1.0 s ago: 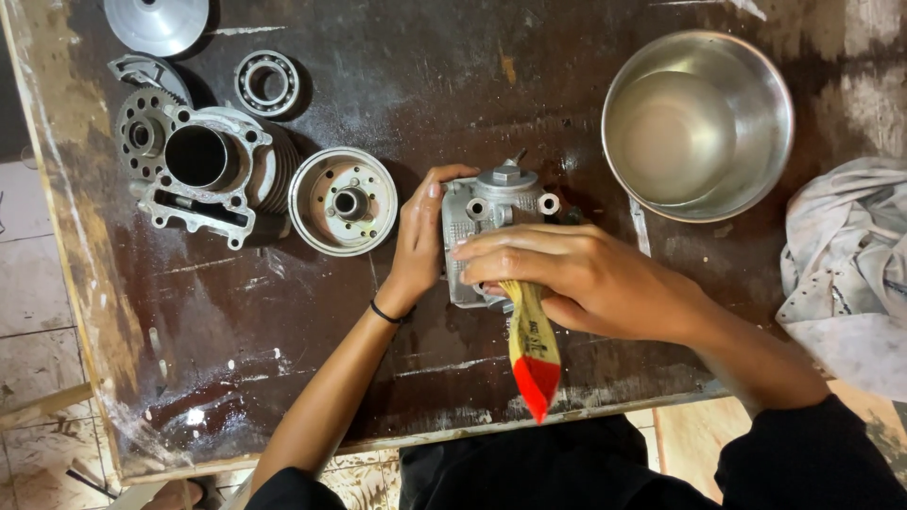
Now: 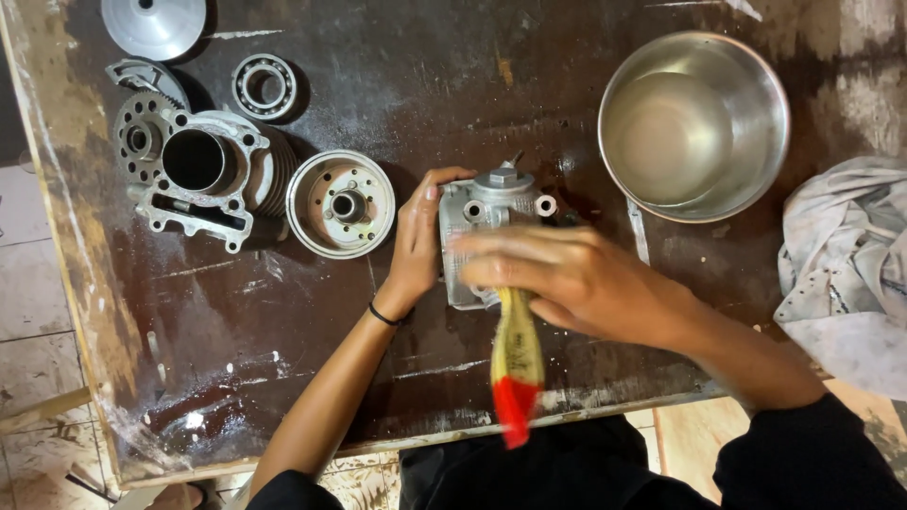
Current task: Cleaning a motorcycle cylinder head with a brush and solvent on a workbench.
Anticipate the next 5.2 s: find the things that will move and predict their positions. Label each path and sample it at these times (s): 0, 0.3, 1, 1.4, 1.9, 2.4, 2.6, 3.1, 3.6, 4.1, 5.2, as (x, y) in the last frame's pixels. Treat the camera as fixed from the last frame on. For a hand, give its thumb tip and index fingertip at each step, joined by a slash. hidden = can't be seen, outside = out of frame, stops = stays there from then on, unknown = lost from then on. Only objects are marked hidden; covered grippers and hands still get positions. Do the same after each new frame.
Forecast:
wooden paintbrush with red-tipped handle: (516, 331) (500, 344) (503, 336) (508, 365) (489, 361) (478, 348) (520, 356) (491, 360) (498, 339) (501, 364) (519, 348)
right hand: (513, 290)/(464, 289) (499, 288)/(460, 289) (498, 291)/(455, 293) (490, 293)/(456, 296) (487, 298)/(452, 297) (485, 291)/(451, 291) (493, 303)/(454, 305) (497, 296)/(451, 294) (496, 291)/(454, 294) (501, 299)/(460, 296) (504, 312)/(461, 303)

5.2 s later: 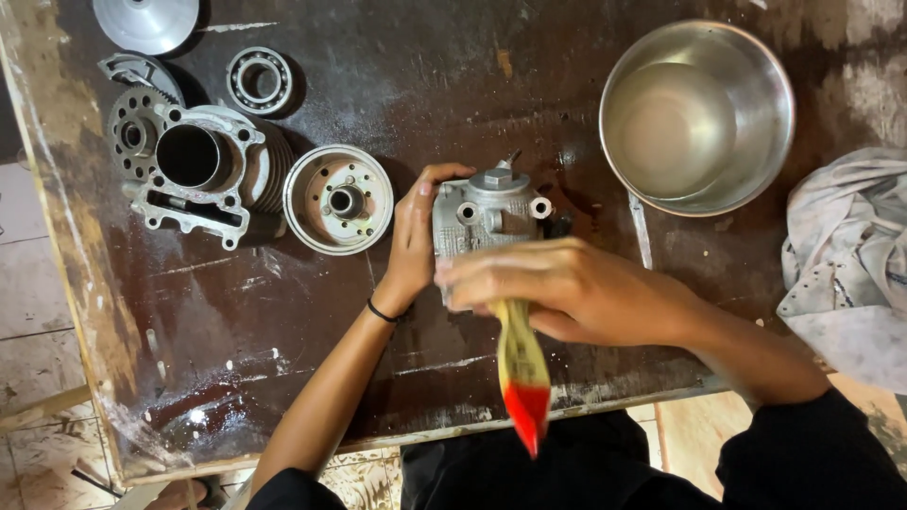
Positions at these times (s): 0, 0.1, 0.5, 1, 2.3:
wooden paintbrush with red-tipped handle: (519, 344) (500, 338) (505, 348) (508, 348) (649, 309)
right hand: (504, 307)/(460, 299) (504, 296)/(458, 289) (506, 305)/(457, 293) (511, 305)/(456, 294) (552, 261)/(559, 238)

